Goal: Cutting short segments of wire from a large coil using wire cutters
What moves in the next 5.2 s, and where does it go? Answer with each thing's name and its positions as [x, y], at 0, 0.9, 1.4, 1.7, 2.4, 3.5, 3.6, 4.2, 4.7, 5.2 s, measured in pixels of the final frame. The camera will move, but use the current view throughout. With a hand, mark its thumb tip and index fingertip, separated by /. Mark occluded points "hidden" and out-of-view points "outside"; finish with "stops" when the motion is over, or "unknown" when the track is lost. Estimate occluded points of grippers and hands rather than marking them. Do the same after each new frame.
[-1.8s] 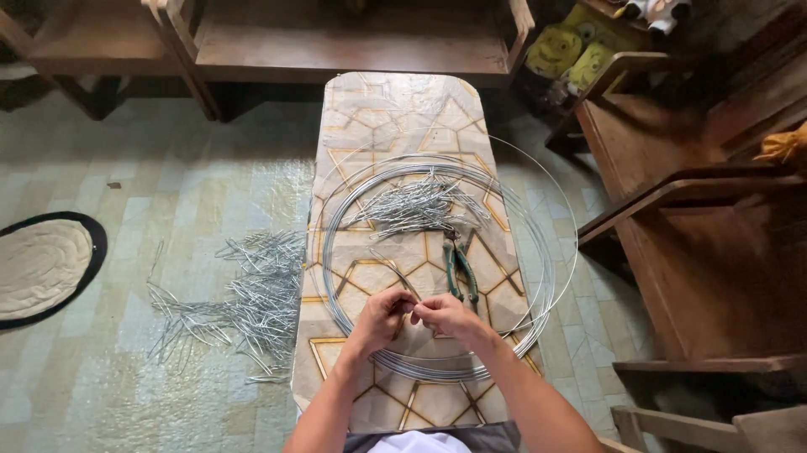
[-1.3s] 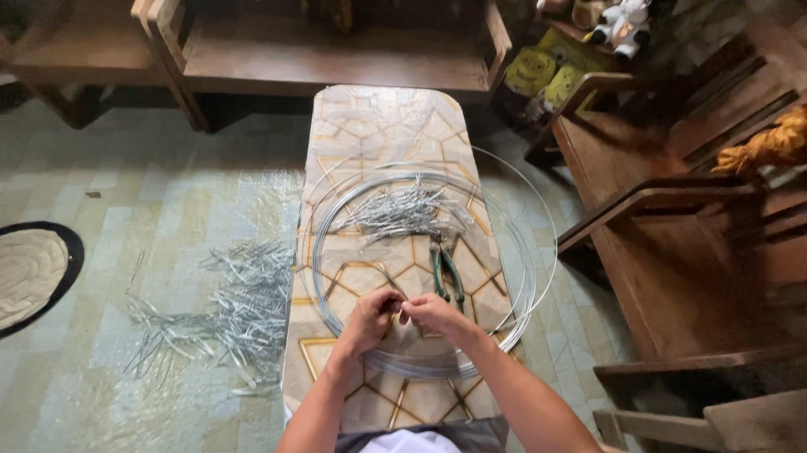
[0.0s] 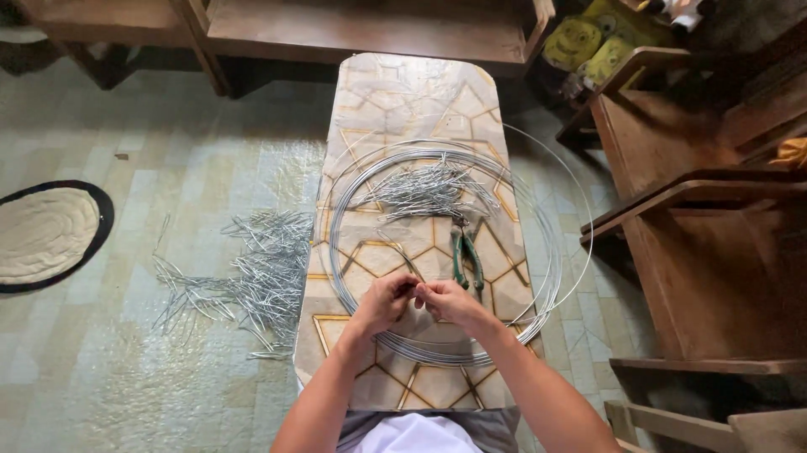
left hand: [420, 296]/[423, 290] [420, 292]/[422, 288] [411, 290]/[419, 285] [408, 289]/[418, 285] [412, 287]/[418, 286] [397, 280]/[410, 271] [397, 277]/[407, 270] [418, 288]/[421, 279] [413, 281]/[412, 270] [434, 292]/[430, 286]
right hand: [415, 285]/[418, 303] [419, 292]/[420, 309] [419, 287]/[421, 305] [417, 284]/[418, 303] [412, 284]/[425, 303] [431, 292]/[431, 296] [436, 296]/[438, 298] [431, 304]/[438, 294] [443, 297]/[448, 293] [443, 301]/[444, 297]

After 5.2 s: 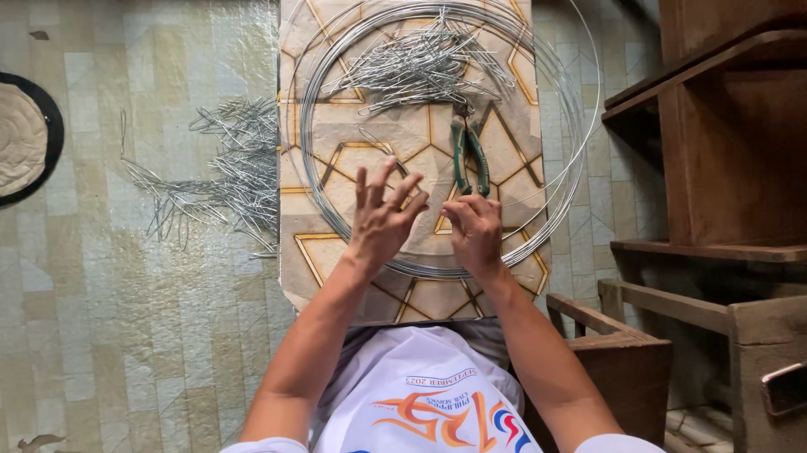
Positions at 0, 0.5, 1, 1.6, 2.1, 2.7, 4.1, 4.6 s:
green-handled wire cutters: [467, 148] [467, 148] [467, 148] [467, 148] [467, 148] [467, 148] [466, 139] [488, 214]
left hand: [431, 203]/[425, 196] [425, 213]/[434, 209] [423, 207]/[430, 205] [422, 205]/[432, 192] [425, 211]/[431, 208] [430, 209]/[436, 211] [435, 229]/[433, 212] [431, 211]/[428, 206]
right hand: [441, 210]/[443, 206] [447, 213]/[444, 213] [434, 214]/[458, 189] [445, 205]/[459, 190] [445, 206]/[453, 205] [449, 207]/[460, 208] [448, 167]/[471, 165] [488, 230]/[477, 222]

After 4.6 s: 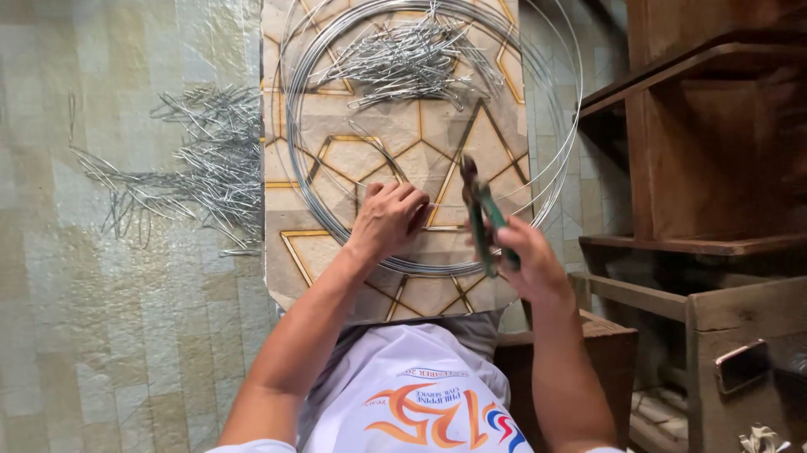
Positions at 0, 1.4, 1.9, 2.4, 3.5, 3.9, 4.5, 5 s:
green-handled wire cutters: [483, 213] [464, 252] [464, 255] [465, 251] [468, 249] [469, 252] [469, 252] [483, 257]
left hand: [426, 209]/[423, 204] [431, 201]/[423, 205] [433, 204]/[426, 208] [430, 217]/[433, 209] [427, 218]/[433, 211] [428, 214]/[434, 212] [428, 217]/[435, 213] [443, 231]/[444, 228]
right hand: [490, 230]/[476, 221] [471, 274]/[466, 272] [470, 268]/[459, 258] [458, 277]/[459, 256] [462, 278]/[464, 243] [463, 283]/[460, 250] [462, 280]/[462, 250] [464, 290]/[479, 274]

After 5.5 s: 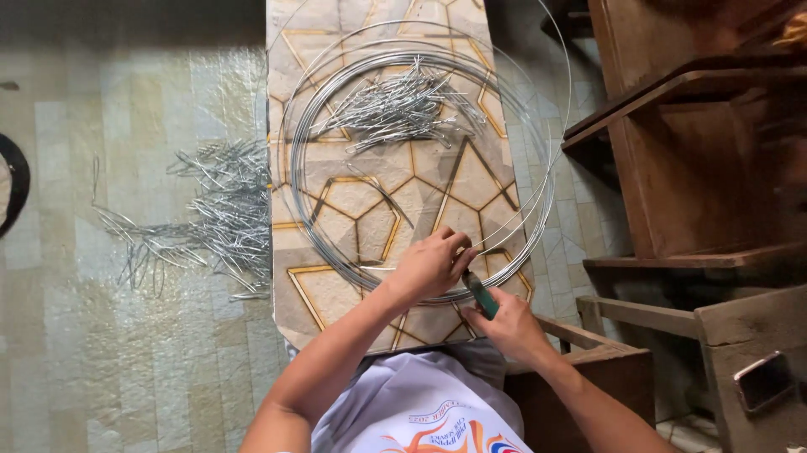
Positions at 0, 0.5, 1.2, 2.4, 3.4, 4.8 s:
green-handled wire cutters: [478, 292] [474, 289] [476, 207] [444, 179] stops
short curved wire segment: [382, 191] [382, 191] [382, 191] hidden [363, 212] [363, 206]
left hand: [473, 253]/[468, 248] [474, 255]/[470, 254] [458, 270]/[455, 268] [455, 161]/[454, 141] [362, 189]/[345, 168] [348, 188]/[354, 178]
right hand: [464, 312]/[478, 310] [461, 308]/[476, 309] [482, 227]/[489, 201] [452, 266]/[470, 257] [414, 257]/[433, 266] [390, 288]/[415, 290]

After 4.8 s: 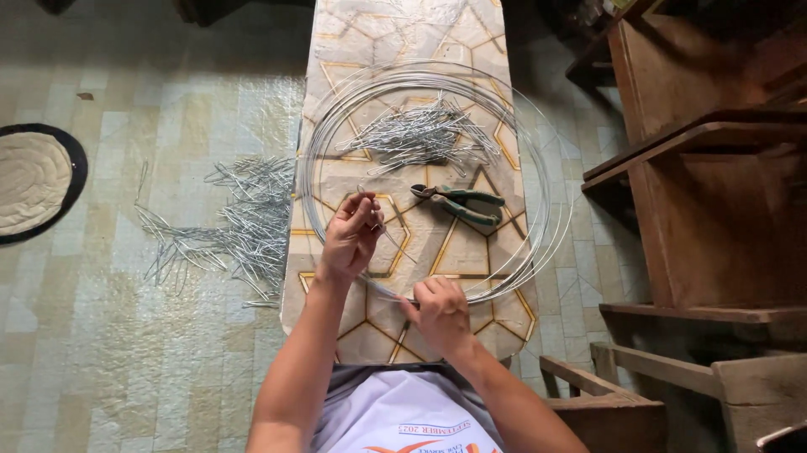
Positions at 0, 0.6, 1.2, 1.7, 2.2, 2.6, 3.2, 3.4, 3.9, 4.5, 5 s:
short curved wire segment: [377, 219] [388, 223] [404, 228] [403, 232] [404, 233] [406, 232] [405, 233] [404, 229] stops
left hand: [365, 201]/[371, 193] [386, 216]/[381, 197] [404, 229]/[404, 219] [409, 237]/[410, 228] [410, 237]/[411, 229] [411, 236]/[412, 228] [409, 238]/[411, 231] [402, 232]/[403, 226] [398, 229]/[395, 224] stops
right hand: [396, 301]/[420, 305] [421, 258]/[431, 251] [427, 242]/[433, 237] [424, 242]/[434, 236] [423, 242]/[431, 237] [422, 241]/[430, 238] [422, 242]/[431, 238] [429, 241]/[442, 229] [458, 241]/[469, 219] [450, 241]/[450, 237] [447, 242]/[448, 244]

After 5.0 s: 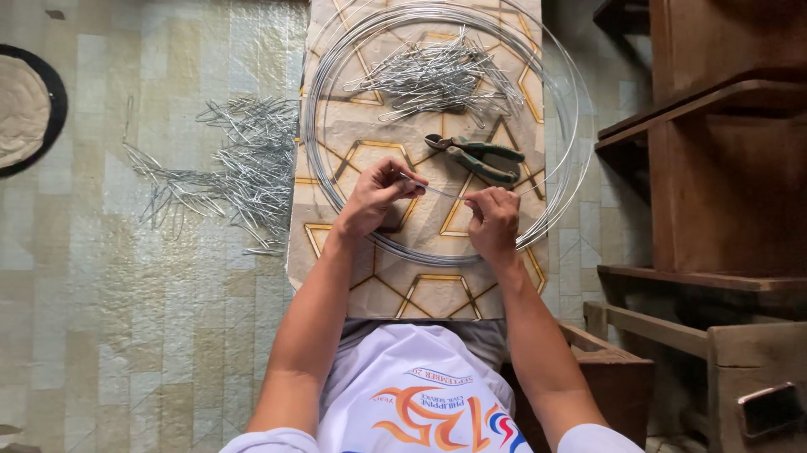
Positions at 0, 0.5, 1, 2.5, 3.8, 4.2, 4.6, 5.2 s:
left hand: [415, 183]/[413, 175] [411, 176]/[407, 164] [407, 174]/[403, 166] [404, 172]/[403, 168] [440, 213]/[446, 207] [444, 221]/[443, 212] [444, 216]/[444, 210] [440, 214]/[441, 211]
right hand: [464, 198]/[465, 200] [465, 197]/[467, 199] [465, 198]/[466, 200] [467, 198]/[466, 199] [455, 211]/[454, 210] [455, 211]/[452, 207] [473, 210]/[471, 203] [475, 210]/[473, 205]

